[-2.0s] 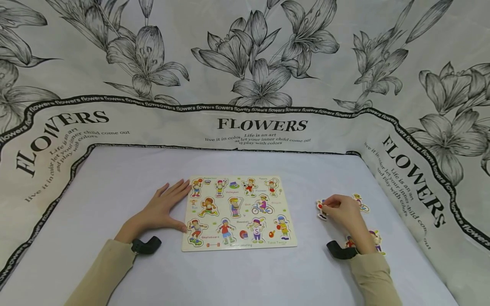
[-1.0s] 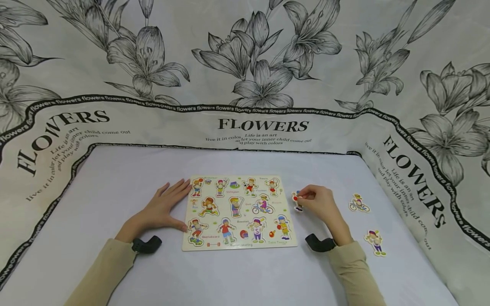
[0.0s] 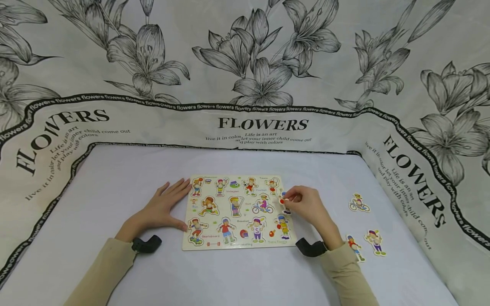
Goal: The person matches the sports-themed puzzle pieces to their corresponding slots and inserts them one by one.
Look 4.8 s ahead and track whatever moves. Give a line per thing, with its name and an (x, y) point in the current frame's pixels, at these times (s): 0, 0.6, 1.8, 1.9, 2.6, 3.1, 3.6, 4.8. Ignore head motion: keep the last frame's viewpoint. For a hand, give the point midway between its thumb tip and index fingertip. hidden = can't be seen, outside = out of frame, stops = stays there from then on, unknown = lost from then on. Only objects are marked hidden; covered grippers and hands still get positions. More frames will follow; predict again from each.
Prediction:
table tennis player puzzle piece: (286, 204) (284, 219) (284, 225) stops
roller skater puzzle piece: (354, 247) (354, 247) (354, 247) (354, 247) (354, 247) (354, 247) (354, 249) (334, 234)
right hand: (292, 201) (290, 214) (291, 225) (293, 226) (325, 229) (351, 235) (357, 245) (339, 231)

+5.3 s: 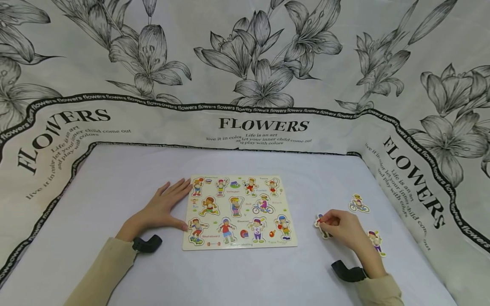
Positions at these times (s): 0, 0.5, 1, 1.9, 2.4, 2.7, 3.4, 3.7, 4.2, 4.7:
roller skater puzzle piece: (322, 226) (312, 219) (300, 214) (275, 214) (259, 218) (252, 220) (237, 223) (231, 227) (227, 230) (227, 231)
right hand: (327, 223) (316, 217) (305, 212) (280, 212) (266, 217) (259, 219) (245, 224) (239, 226) (233, 230) (233, 229)

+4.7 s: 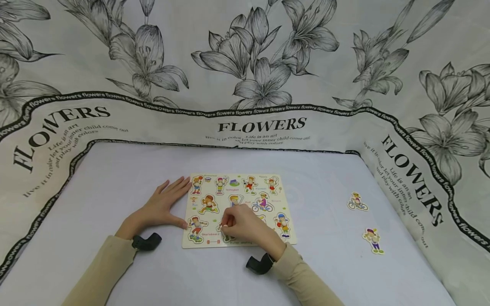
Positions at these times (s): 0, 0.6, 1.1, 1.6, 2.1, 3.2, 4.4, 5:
right hand: (232, 227) (232, 226) (234, 221) (245, 216) (261, 210) (306, 203) (349, 198) (362, 201)

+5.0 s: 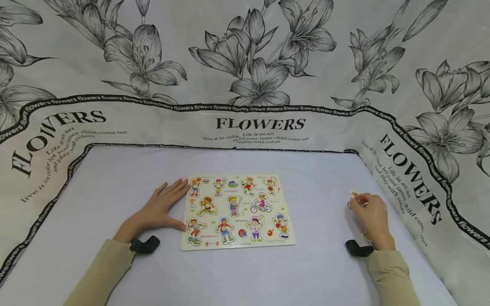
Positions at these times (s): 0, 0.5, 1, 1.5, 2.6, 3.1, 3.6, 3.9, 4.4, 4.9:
cyclist puzzle piece: (355, 201) (355, 200) (351, 200) (339, 197) (315, 192) (302, 190) (288, 190) (280, 190) (270, 194) (261, 203)
right hand: (361, 200) (362, 201) (360, 199) (348, 196) (323, 192) (310, 190) (296, 190) (288, 190) (276, 194) (267, 202)

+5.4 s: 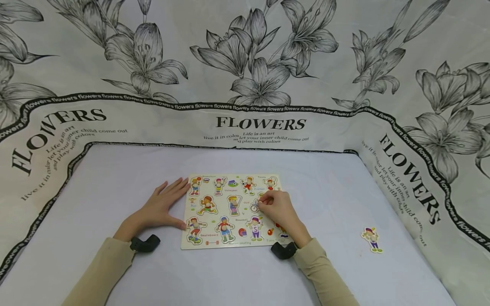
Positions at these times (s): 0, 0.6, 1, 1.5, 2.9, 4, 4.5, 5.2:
baseball player puzzle piece: (372, 240) (372, 240) (372, 240) (372, 240) (372, 240) (371, 238) (362, 233) (340, 222)
right hand: (267, 203) (283, 201) (301, 203) (321, 204) (381, 230) (377, 236) (368, 230) (346, 220)

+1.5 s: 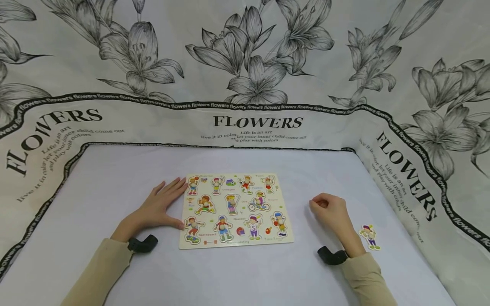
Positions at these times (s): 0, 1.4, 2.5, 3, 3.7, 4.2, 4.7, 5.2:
baseball player puzzle piece: (370, 237) (370, 237) (368, 236) (359, 231) (337, 220) (321, 214) (304, 210) (286, 211)
right hand: (318, 202) (379, 227) (374, 234) (365, 228) (344, 218) (328, 211) (310, 208) (293, 208)

